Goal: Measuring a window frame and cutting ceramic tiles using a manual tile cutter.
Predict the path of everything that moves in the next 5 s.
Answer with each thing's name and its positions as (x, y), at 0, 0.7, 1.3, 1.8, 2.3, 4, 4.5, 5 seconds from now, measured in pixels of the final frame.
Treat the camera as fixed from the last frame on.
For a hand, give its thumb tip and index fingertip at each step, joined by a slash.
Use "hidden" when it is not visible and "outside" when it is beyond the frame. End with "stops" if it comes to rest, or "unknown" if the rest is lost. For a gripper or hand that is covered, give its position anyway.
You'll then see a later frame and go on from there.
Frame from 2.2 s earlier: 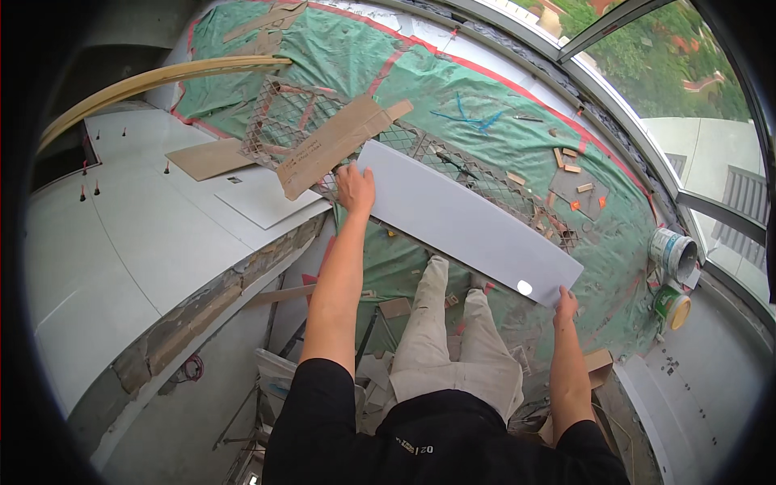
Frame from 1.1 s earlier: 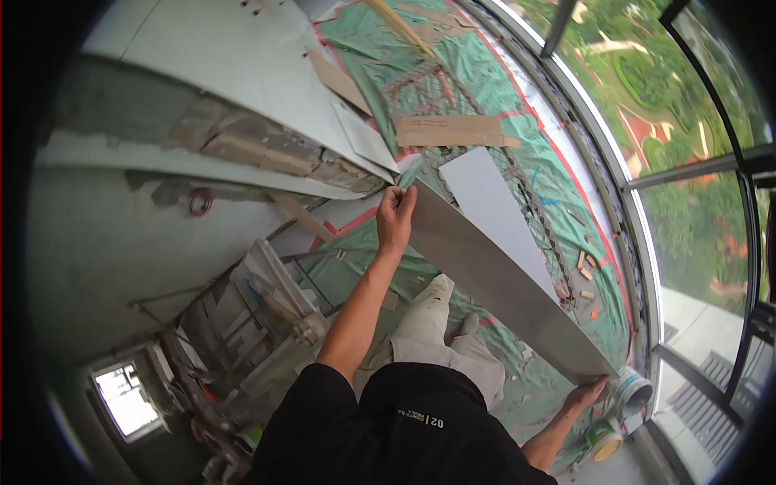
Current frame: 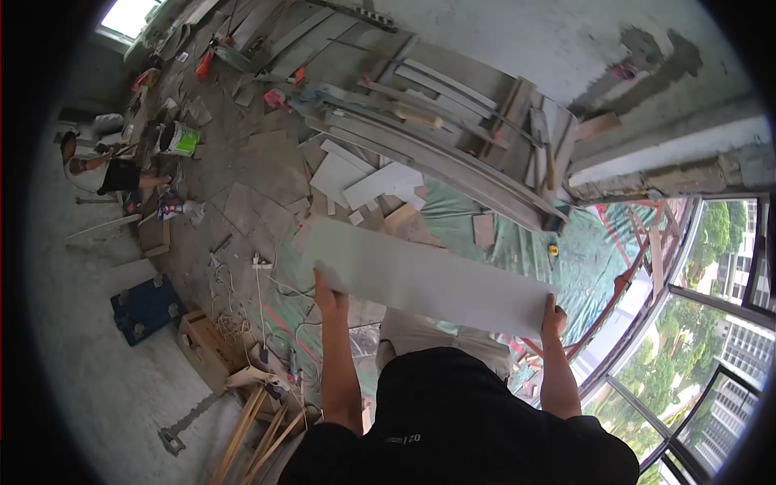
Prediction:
long white ceramic tile: (430, 279) (413, 174) (422, 167) (439, 163) (439, 154) (422, 136) (377, 109) (382, 120)
blue tile cutter lever with taped grip: (370, 107) (370, 107) (370, 107) (370, 107) (370, 107) (370, 107) (370, 107) (339, 93)
left hand: (313, 269)/(321, 256) (319, 152)/(329, 151) (335, 155)/(324, 145) (326, 147)/(328, 150) (334, 140)/(337, 147) (332, 152)/(329, 142) (351, 142)/(357, 148) (345, 247)/(350, 250)
right hand: (550, 293)/(547, 309) (527, 230)/(525, 243) (518, 227)/(517, 246) (529, 236)/(523, 243) (536, 244)/(531, 240) (526, 225)/(527, 226) (400, 103)/(404, 83) (367, 101)/(369, 87)

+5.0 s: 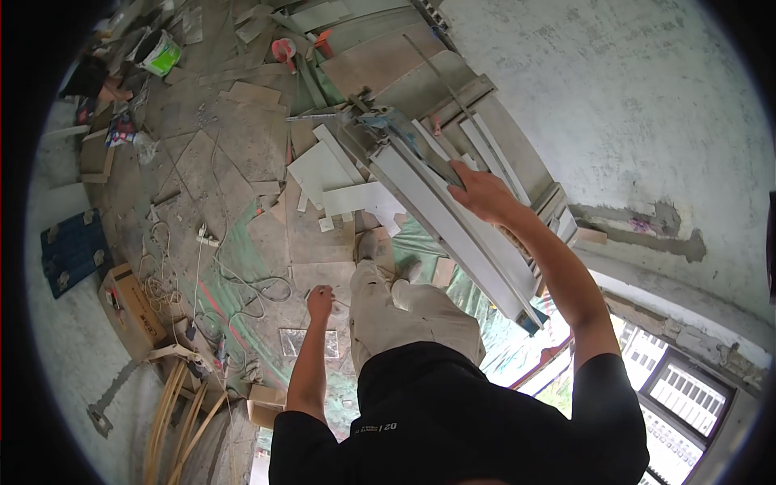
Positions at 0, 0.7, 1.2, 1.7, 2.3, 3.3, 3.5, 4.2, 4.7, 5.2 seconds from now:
long white ceramic tile: (458, 221) (490, 232) (495, 240) (489, 238) (480, 226) (469, 222) (462, 230) (457, 250) (447, 253) (424, 242)
blue tile cutter lever with taped grip: (418, 152) (526, 304) (540, 331) (552, 346) (479, 234) (455, 206) stops
left hand: (330, 286)/(332, 287) (423, 230)/(421, 229) (416, 226)/(412, 227) (413, 221)/(407, 225) (409, 265)/(411, 267) (372, 185)/(366, 181) (358, 180)/(352, 177) (359, 187)/(356, 176) (356, 181)/(350, 174) (355, 194)/(353, 187)
right hand: (452, 190)/(455, 166) (547, 334)/(548, 318) (561, 353)/(563, 345) (565, 362)/(568, 356) (504, 264)/(506, 260) (528, 258)/(532, 255) (520, 272)/(527, 266) (517, 273)/(522, 272) stops

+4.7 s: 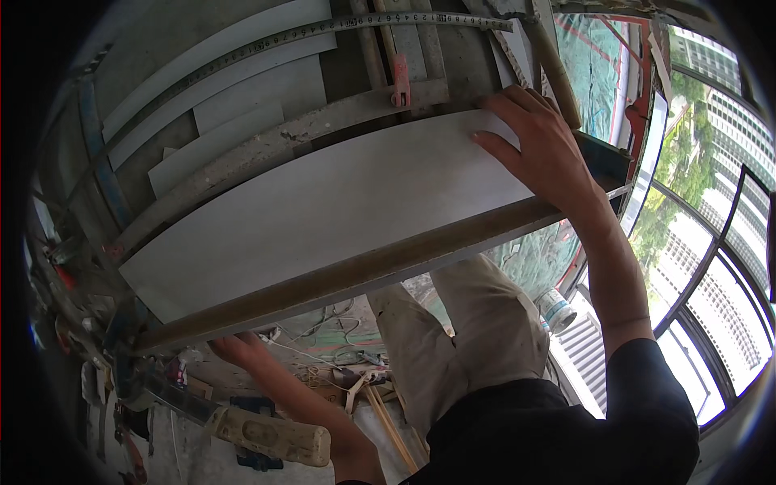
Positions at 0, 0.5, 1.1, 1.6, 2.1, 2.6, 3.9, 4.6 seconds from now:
long white ceramic tile: (352, 218) (317, 240) (296, 218) (330, 215) (330, 215) (320, 209) (357, 225) (357, 225)
metal guide bar with red clamps: (267, 143) (267, 143) (267, 143) (251, 143) (263, 149) (238, 170) hidden (243, 155)
left hand: (205, 321)/(200, 311) (218, 330)/(213, 316) (215, 340)/(215, 328) (131, 426)/(126, 414) (202, 354)/(200, 345) (247, 318)/(247, 308) (425, 297)/(412, 289) (118, 431)/(115, 411)
right hand: (483, 136)/(489, 105) (489, 136)/(494, 116) (495, 97)/(485, 57) (439, 93)/(429, 45) (474, 94)/(473, 61) (524, 151)/(537, 145) (504, 184)/(507, 179) (504, 101)/(504, 75)

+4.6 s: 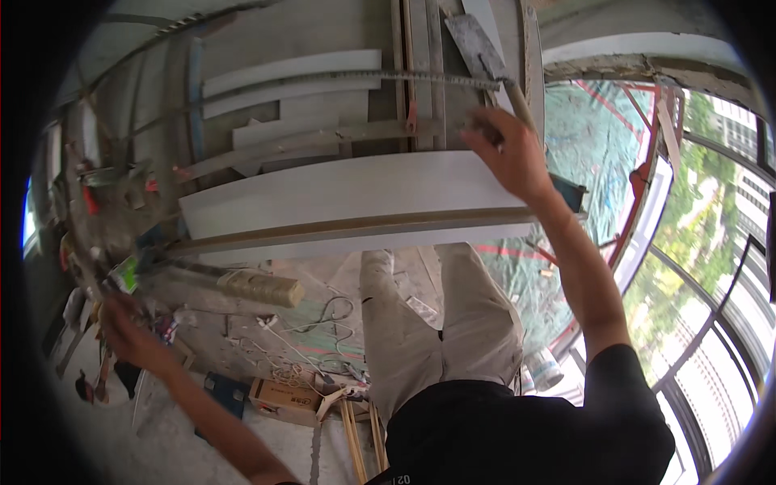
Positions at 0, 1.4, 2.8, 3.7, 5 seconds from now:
metal guide bar with red clamps: (303, 142) (310, 145) (318, 143) (316, 144) (265, 151)
left hand: (118, 299)/(123, 287) (164, 195)/(165, 178) (233, 207)/(252, 172) (232, 208)/(252, 174) (145, 205)/(138, 182)
right hand: (466, 138)/(472, 122) (437, 142)/(433, 119) (435, 141)/(429, 118) (434, 144)/(431, 117) (372, 100)/(374, 81)

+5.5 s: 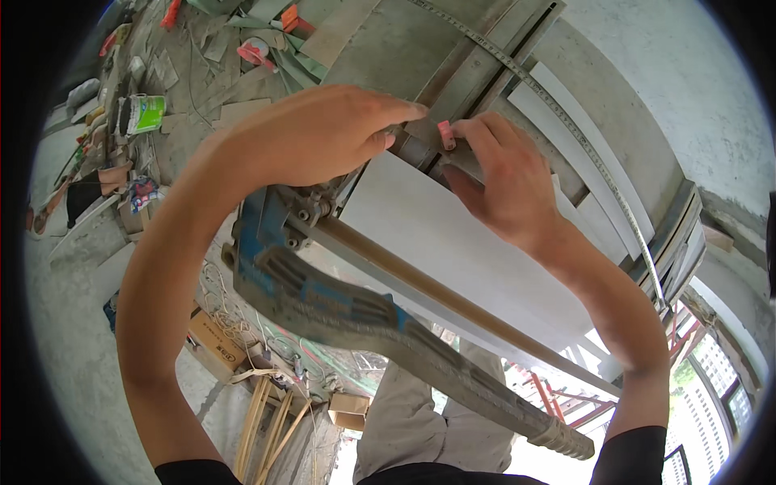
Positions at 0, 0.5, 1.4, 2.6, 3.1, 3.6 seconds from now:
long white ceramic tile: (479, 261) (479, 261) (479, 261) (479, 261) (479, 261) (499, 293)
metal guide bar with red clamps: (560, 204) (573, 219) (565, 221) (567, 223) (557, 228) (525, 214)
left hand: (384, 143)/(411, 116) (380, 129)/(409, 106) (382, 132)/(407, 108) (373, 133)/(393, 128) (253, 36)/(286, 17) (370, 302)/(369, 279)
right hand: (458, 174)/(462, 142) (449, 166)/(451, 131) (453, 165)/(455, 135) (425, 135)/(462, 142) (469, 122)/(486, 140) (644, 347)/(651, 340)

